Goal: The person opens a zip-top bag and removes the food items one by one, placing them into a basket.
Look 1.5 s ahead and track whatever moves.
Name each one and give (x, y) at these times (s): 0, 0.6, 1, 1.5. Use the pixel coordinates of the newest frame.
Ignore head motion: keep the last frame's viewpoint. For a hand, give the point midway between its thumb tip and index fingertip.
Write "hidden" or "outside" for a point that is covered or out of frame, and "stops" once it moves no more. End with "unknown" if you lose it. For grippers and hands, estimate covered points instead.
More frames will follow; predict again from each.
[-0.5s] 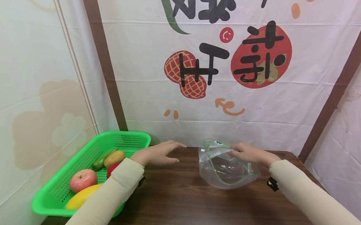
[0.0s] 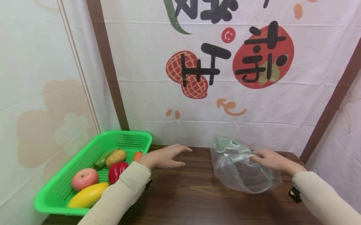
clear zip-top bag with green print: (244, 166) (260, 168) (263, 168) (263, 171)
right hand: (241, 158) (262, 156) (266, 158) (260, 153)

